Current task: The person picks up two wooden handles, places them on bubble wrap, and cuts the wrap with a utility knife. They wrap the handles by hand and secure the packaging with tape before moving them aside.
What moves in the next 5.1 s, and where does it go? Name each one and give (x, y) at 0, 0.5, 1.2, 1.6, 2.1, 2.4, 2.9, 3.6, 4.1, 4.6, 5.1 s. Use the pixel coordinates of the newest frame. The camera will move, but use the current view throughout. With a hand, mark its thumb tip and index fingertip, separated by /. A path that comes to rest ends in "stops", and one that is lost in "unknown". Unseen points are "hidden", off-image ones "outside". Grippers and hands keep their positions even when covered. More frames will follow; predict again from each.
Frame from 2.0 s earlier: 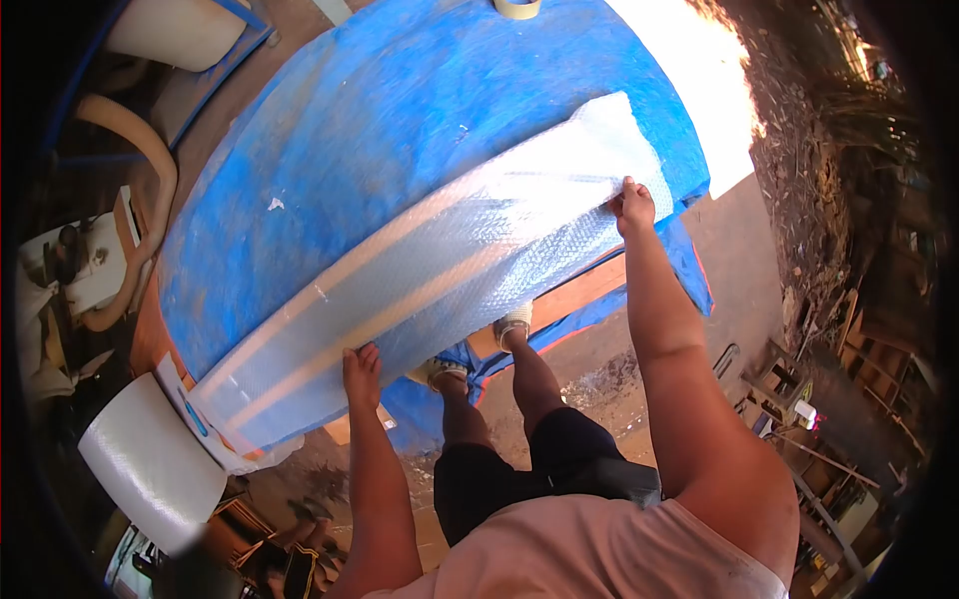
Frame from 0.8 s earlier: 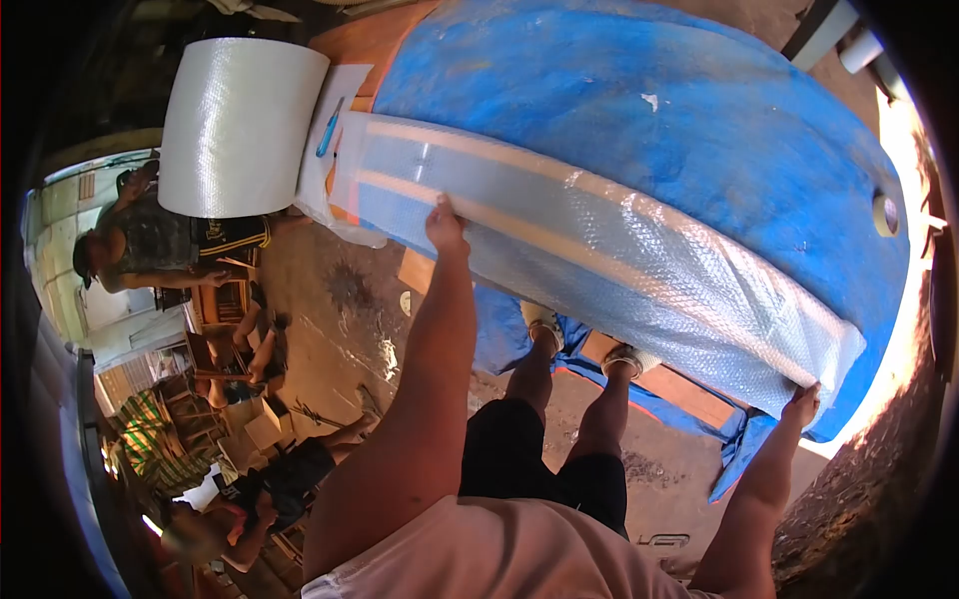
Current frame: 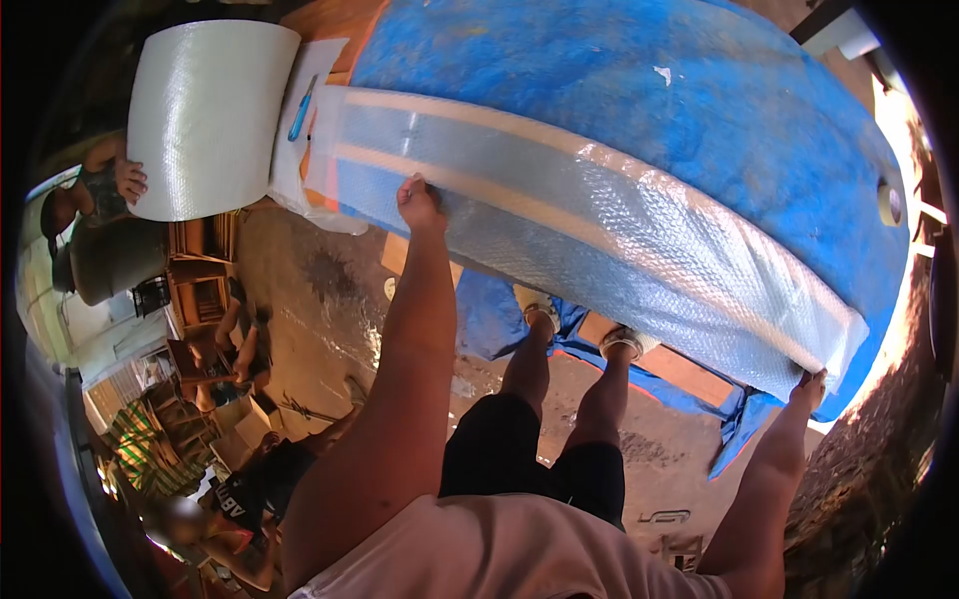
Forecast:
bubble wrap sheet: (581, 228) (608, 229) (678, 262) (686, 269) (627, 234) (629, 226) (648, 187) (619, 191) (627, 163) (667, 170) (714, 198)
left hand: (419, 176)/(414, 179) (420, 172)/(425, 176) (496, 195)/(493, 204) (498, 194)/(497, 204) (494, 197)/(497, 208) (480, 156)/(479, 161) (495, 102)/(481, 89) (439, 221)/(439, 233) (420, 173)/(421, 173) (437, 147)/(442, 156) (456, 158)/(454, 157)
right hand: (826, 371)/(818, 374) (826, 371)/(818, 368) (822, 374)/(817, 382) (827, 383)/(817, 381) (824, 377)/(816, 376) (854, 373)/(852, 363) (842, 311)/(834, 315) (740, 370)/(741, 357) (783, 344)/(784, 338) (780, 340)/(793, 326) (824, 362)/(823, 352)

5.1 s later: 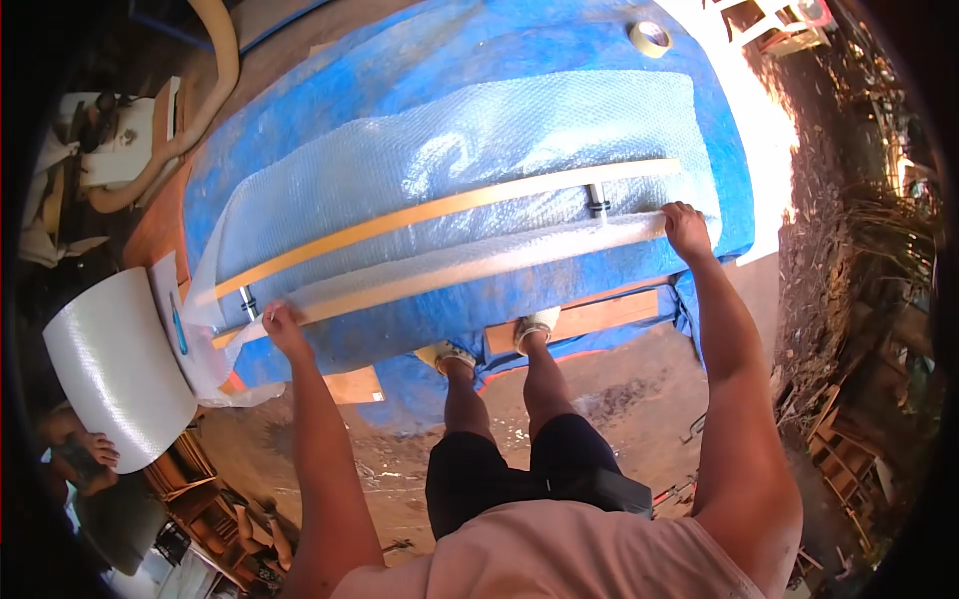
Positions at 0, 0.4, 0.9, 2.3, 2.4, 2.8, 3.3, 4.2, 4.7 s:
bubble wrap sheet: (450, 195) (462, 185) (475, 174) (298, 259) (299, 258) (254, 280) (260, 270) stops
left hand: (278, 306)/(279, 305) (335, 299)/(307, 285) (335, 298)/(307, 284) (263, 361)/(237, 346) (236, 368)/(214, 356) (188, 350)/(188, 349) (180, 357)/(181, 351) (193, 355)/(198, 352) (192, 349)/(194, 344)
right hand: (674, 218)/(666, 212) (693, 216)/(688, 213) (732, 197)/(731, 200) (372, 318)/(348, 291) stops

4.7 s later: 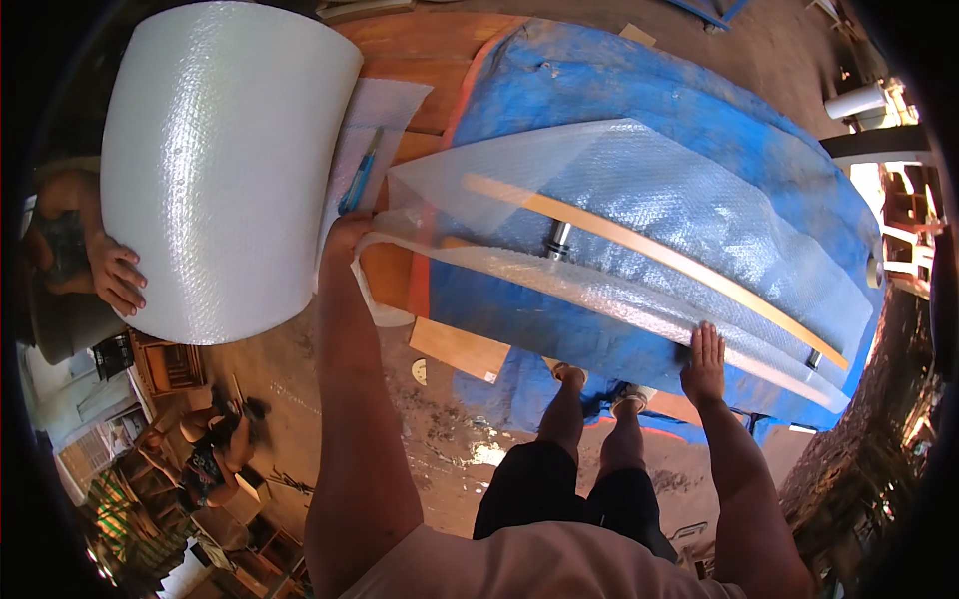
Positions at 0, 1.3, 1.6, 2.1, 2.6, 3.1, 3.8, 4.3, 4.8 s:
bubble wrap sheet: (637, 244) (653, 241) (669, 242) (735, 271) (722, 272) (740, 284) (730, 322) (742, 331) (763, 342)
left hand: (375, 222)/(375, 215) (363, 121)/(369, 121) (637, 341)/(651, 327) (692, 371)/(706, 339) (696, 372)/(711, 335) (704, 371)/(714, 334) (721, 353)/(711, 331) (695, 332)/(691, 324) (695, 333)/(687, 328)
right hand: (699, 363)/(698, 329) (700, 363)/(701, 331) (701, 366)/(704, 331) (748, 343)/(754, 320) (778, 236)/(784, 212) (816, 272)/(814, 263) (758, 376)/(752, 353) (818, 399)/(820, 366) (838, 409)/(839, 404)

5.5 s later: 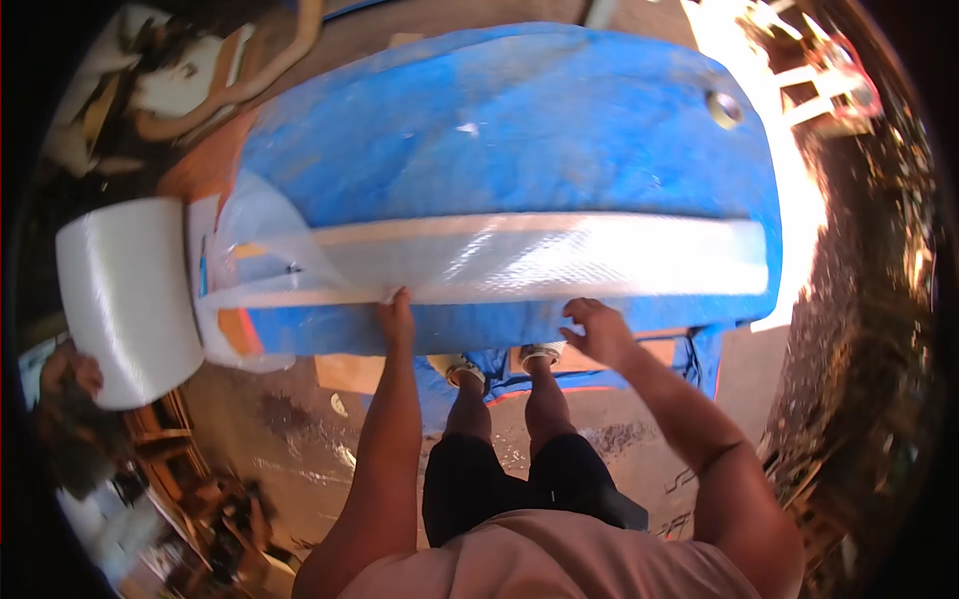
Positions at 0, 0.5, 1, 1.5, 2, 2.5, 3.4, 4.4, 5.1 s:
bubble wrap sheet: (487, 258) (394, 265) (344, 268) (363, 257) (321, 264) (313, 267) (360, 264) (415, 261) (465, 259)
pair of joined wooden handles: (494, 258) (494, 258) (494, 258) (494, 258) (494, 258) (494, 258) (494, 258) (425, 260) (472, 259)
left hand: (403, 286)/(407, 287) (406, 291)/(408, 286) (262, 242)/(259, 247) (254, 199)/(262, 200) (183, 303)/(187, 297) (194, 276)/(197, 288) (222, 321)/(228, 325) (323, 293)/(334, 299) (327, 296)/(334, 301)
right hand: (565, 335)/(569, 317) (450, 303)/(446, 298) (448, 304)/(443, 294) (448, 299)/(442, 293) (455, 302)/(447, 291) (451, 297)/(447, 292) (450, 294)/(445, 289) (451, 305)/(440, 291) (517, 293)/(516, 301)

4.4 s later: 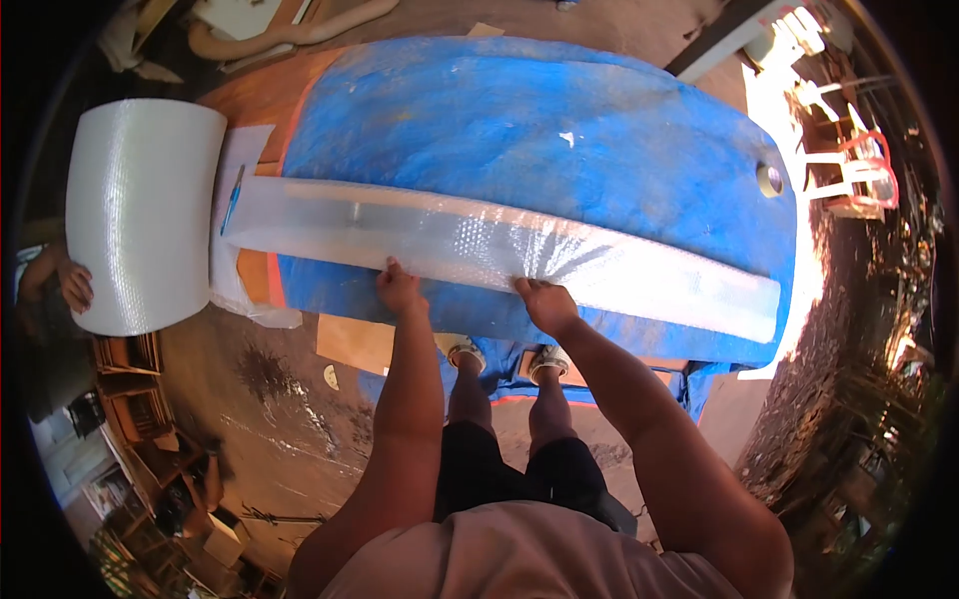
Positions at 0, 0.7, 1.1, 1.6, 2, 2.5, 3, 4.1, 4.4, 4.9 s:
bubble wrap sheet: (502, 247) (545, 258) (551, 258) (549, 258) (551, 259) (548, 257) (545, 256) (606, 268) (608, 274) (598, 268)
pair of joined wooden handles: (512, 249) (526, 254) (526, 254) (525, 255) (524, 256) (530, 257) (529, 256) (548, 283) (543, 298) (534, 297)
roll of packing tape: (770, 180) (770, 180) (770, 180) (770, 180) (770, 180) (770, 180) (770, 180) (770, 180) (770, 181) (750, 182)
left hand: (390, 256)/(397, 266) (392, 260)/(394, 267) (407, 265)/(419, 272) (539, 285)/(536, 290) (537, 288)/(532, 292) (534, 289)/(530, 298) (536, 289)/(533, 297) (557, 297)/(554, 295) (554, 297)/(558, 294) (556, 296)/(562, 293)
right hand: (530, 297)/(521, 282) (586, 300)/(583, 307) (587, 302)/(586, 309) (587, 302)/(585, 308) (568, 298)/(562, 305) (563, 297)/(559, 303) (563, 296)/(559, 304) (681, 263)/(672, 264) (761, 190)/(769, 186) (746, 191)/(748, 187)

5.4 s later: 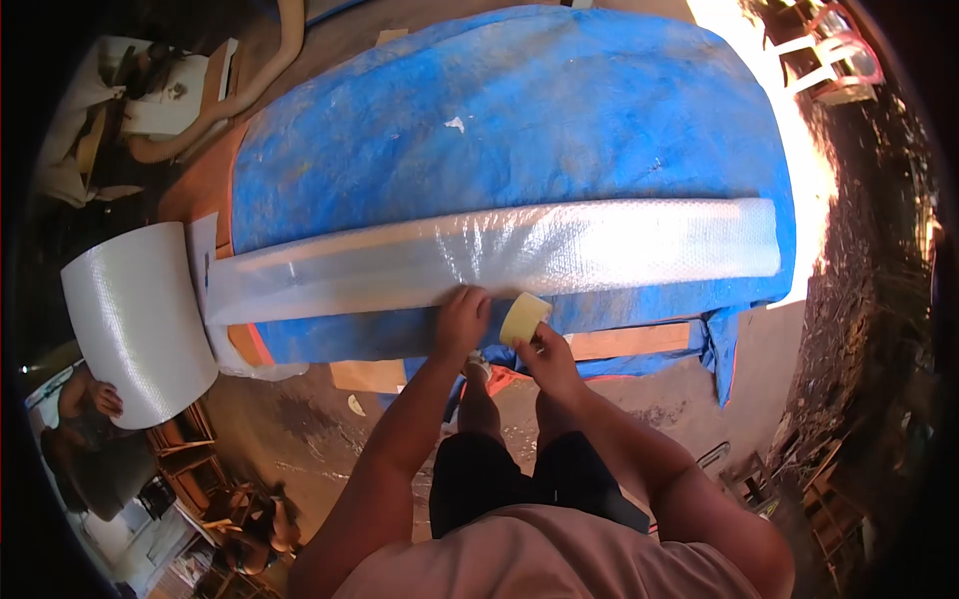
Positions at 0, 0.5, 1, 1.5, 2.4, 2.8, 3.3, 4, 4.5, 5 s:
bubble wrap sheet: (494, 252) (453, 263) (446, 262) (466, 260) (463, 260) (455, 264) (441, 262) (424, 264) (434, 263) (436, 260)
pair of joined wooden handles: (502, 252) (461, 262) (454, 262) (474, 259) (471, 259) (462, 262) (448, 261) (429, 264) (439, 262) (441, 260)
roll of packing tape: (524, 320) (515, 307) (508, 301) (508, 308) (500, 369) (492, 342) (480, 335) (466, 291) (486, 272) (485, 270)
left hand: (487, 301)/(485, 300) (473, 291)/(480, 308) (479, 296)/(484, 308) (478, 301)/(482, 306) (476, 312)/(484, 310) (468, 317)/(483, 299) (478, 327)/(485, 306) (471, 301)/(476, 295) (478, 290)/(487, 288) (478, 291)/(486, 287)
right hand: (517, 345)/(520, 332) (493, 332)/(499, 331) (489, 331)/(491, 311) (509, 342)/(538, 310) (483, 343)/(481, 341) (493, 314)/(489, 315) (476, 306)/(480, 310) (456, 229)/(463, 224) (470, 210)/(480, 206) (469, 210)/(493, 203)

